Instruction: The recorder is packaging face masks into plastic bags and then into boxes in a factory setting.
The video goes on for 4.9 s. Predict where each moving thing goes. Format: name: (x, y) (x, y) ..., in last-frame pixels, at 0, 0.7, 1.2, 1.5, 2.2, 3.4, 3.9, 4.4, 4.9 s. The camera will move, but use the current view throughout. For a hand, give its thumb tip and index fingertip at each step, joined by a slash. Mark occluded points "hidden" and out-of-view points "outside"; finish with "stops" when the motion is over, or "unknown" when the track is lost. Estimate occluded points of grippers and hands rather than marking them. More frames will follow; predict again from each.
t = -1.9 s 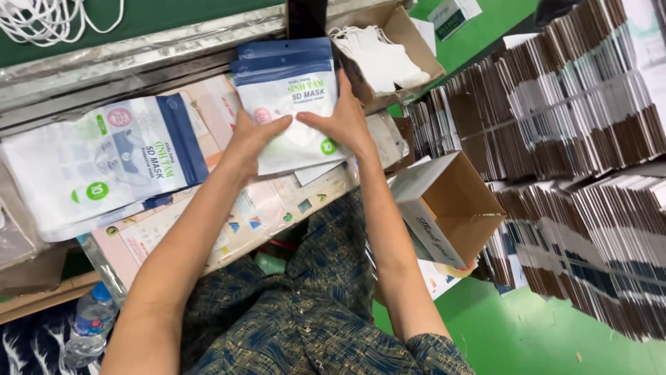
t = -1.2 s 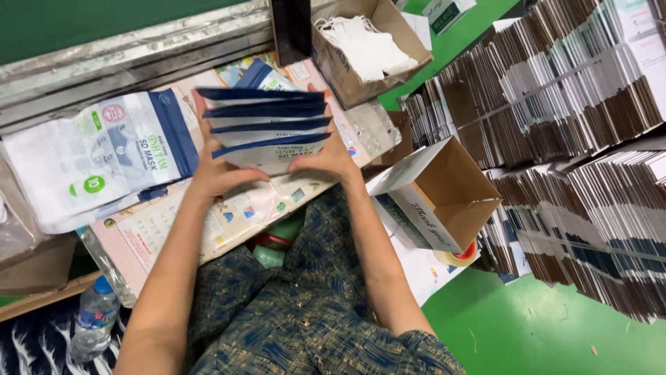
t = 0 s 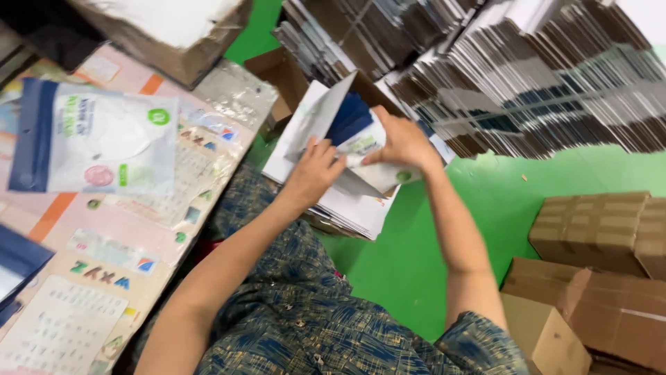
stack of filled mask pouches: (361, 135) (339, 151) stops
open "Thank you" carton: (354, 133) (339, 147) stops
bundle of white masks: hidden hidden outside outside (128, 265) (84, 334) (83, 257) (62, 310) (90, 232)
left hand: (328, 167)/(337, 149) outside outside outside outside (100, 316)/(102, 288) outside (96, 301)/(74, 272) outside
right hand: (366, 148)/(383, 99) (339, 124)/(345, 108) (60, 210)/(16, 176) (67, 198)/(40, 159) (106, 228)/(88, 185) (95, 305)/(32, 257) (106, 257)/(108, 211) (105, 279)/(76, 246) (106, 248)/(101, 225)

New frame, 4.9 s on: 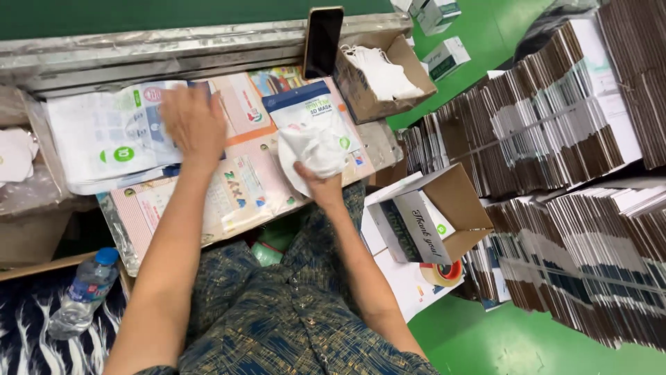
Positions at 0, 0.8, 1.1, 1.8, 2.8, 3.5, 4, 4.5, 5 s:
bundle of white masks: (312, 156) (320, 158) (303, 169) hidden hidden hidden hidden hidden hidden
blue-topped mask pouch: (130, 127) (271, 179) (266, 161) (299, 198) (314, 104) (306, 114) stops
bundle of white masks: hidden hidden hidden hidden outside outside (360, 213) (245, 184) (252, 205)
left hand: (242, 123)/(227, 112) (272, 153)/(269, 150) (292, 160)/(297, 139) (308, 198)/(309, 182) (215, 36)/outside (119, 9)/outside (209, 179)/(237, 152) (247, 199)/(242, 180) (248, 225)/(237, 189)
right hand: (289, 175)/(294, 161) (310, 173)/(320, 153) (323, 187)/(320, 164) (318, 208)/(313, 199) (316, 116)/(354, 73) (298, 99)/(312, 64) (331, 181)/(326, 143) (293, 184)/(329, 143) (256, 216)/(253, 177)

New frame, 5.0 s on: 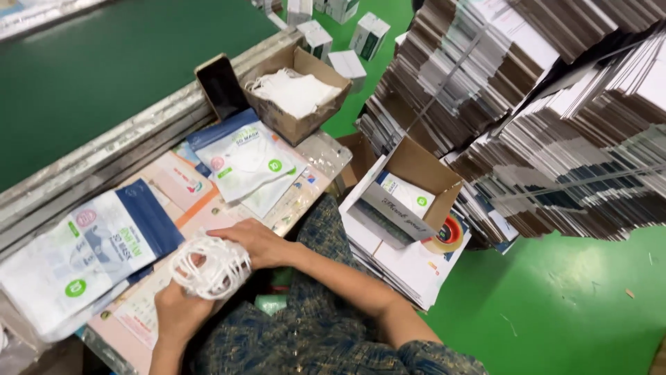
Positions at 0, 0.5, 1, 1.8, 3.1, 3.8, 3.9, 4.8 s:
bundle of white masks: (210, 267) (223, 230) (243, 224) (223, 234) hidden hidden hidden hidden
blue-topped mask pouch: (88, 255) (88, 255) (135, 247) (201, 214) (246, 244) (246, 162) (243, 151) (243, 151)
left hand: (222, 284)/(196, 257) (187, 230)/(179, 214) (197, 229)/(178, 218) (213, 234)/(192, 194) (239, 231)/(236, 231) (192, 225)/(175, 210) (223, 232)/(217, 229) (236, 242)/(228, 241)
right hand: (225, 272)/(205, 239) (224, 261)/(224, 239) (241, 245)/(245, 220) (247, 231)/(236, 210) (265, 232)/(268, 223) (253, 164)/(256, 126) (243, 176)/(241, 150) (232, 233)/(240, 244)

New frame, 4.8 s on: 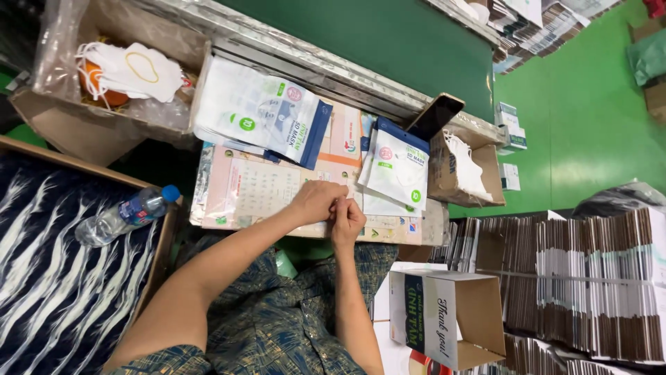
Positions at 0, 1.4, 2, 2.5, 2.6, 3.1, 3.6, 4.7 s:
stack of spare white masks: (133, 71) (127, 86) (132, 63) (134, 69) (136, 72) (111, 74) stops
bundle of white masks: hidden hidden hidden hidden hidden hidden outside (351, 180)
left hand: (337, 206)/(336, 200) (97, 87)/(101, 53) (130, 92)/(132, 90) (120, 105)/(126, 102) (122, 102)/(129, 99) (235, 14)/(225, 13) outside (335, 216)/(336, 186)
right hand: (341, 198)/(335, 210) (340, 203)/(334, 217) (343, 201)/(338, 215) (344, 201)/(338, 215) (344, 202)/(338, 216) (349, 199)/(342, 213) (347, 190)/(341, 201) (372, 198)/(384, 190)

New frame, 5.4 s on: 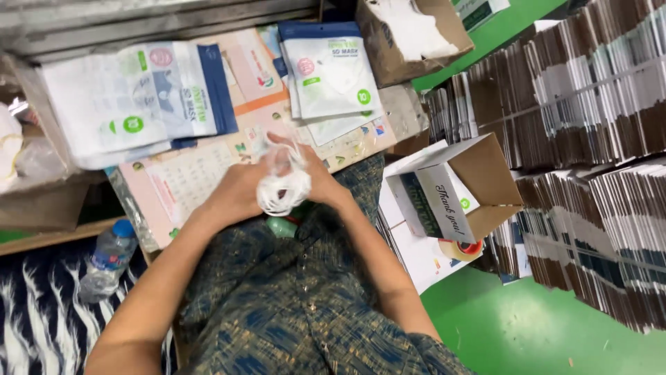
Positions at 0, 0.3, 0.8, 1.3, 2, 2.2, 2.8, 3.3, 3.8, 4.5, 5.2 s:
bundle of white masks: (283, 182) (286, 135) (288, 137) (261, 147) hidden hidden hidden hidden hidden hidden hidden
blue-topped mask pouch: (140, 99) (140, 99) (192, 99) (239, 113) (293, 173) (302, 169) (308, 168) (320, 60) (285, 50) stops
pile of loose white masks: (411, 28) (411, 28) (411, 28) (411, 28) (411, 28) (411, 28) (411, 28) (411, 28) (411, 28) (407, 15) outside
left hand: (281, 189)/(284, 152) (261, 124)/(262, 106) (252, 123)/(251, 110) (268, 132)/(250, 90) (303, 167)/(299, 144) (305, 164)/(305, 147) (315, 156)/(310, 145) outside (227, 37)/(214, 10) (271, 117)/(268, 88) (308, 89)/(303, 52)
right hand: (277, 177)/(279, 128) (278, 169)/(275, 139) (280, 156)/(290, 133) (280, 148)/(287, 118) (316, 171)/(309, 163) (321, 173)/(316, 164) (322, 163)/(327, 155) (357, 43)/(372, 42) (368, 30)/(376, 8) (403, 17)/outside outside

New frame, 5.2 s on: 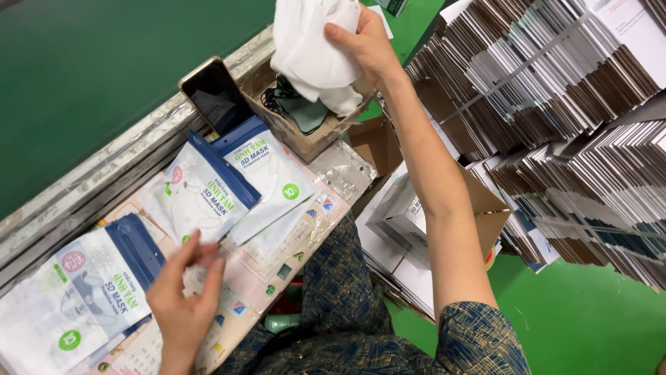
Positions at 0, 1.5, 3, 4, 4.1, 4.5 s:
pile of loose white masks: (315, 44) (240, 256) (314, 101) stops
bundle of white masks: hidden hidden outside (293, 313) (215, 250) (170, 302)
left hand: (218, 258)/(195, 231) (183, 314)/(186, 301) outside outside/(99, 312) outside/(147, 297) (172, 355)/(152, 337)
right hand: (324, 31)/(325, 14) (274, 261)/(271, 248) (305, 93)/(316, 59) (231, 314)/(207, 274) (242, 244)/(241, 241) (206, 328)/(225, 265)

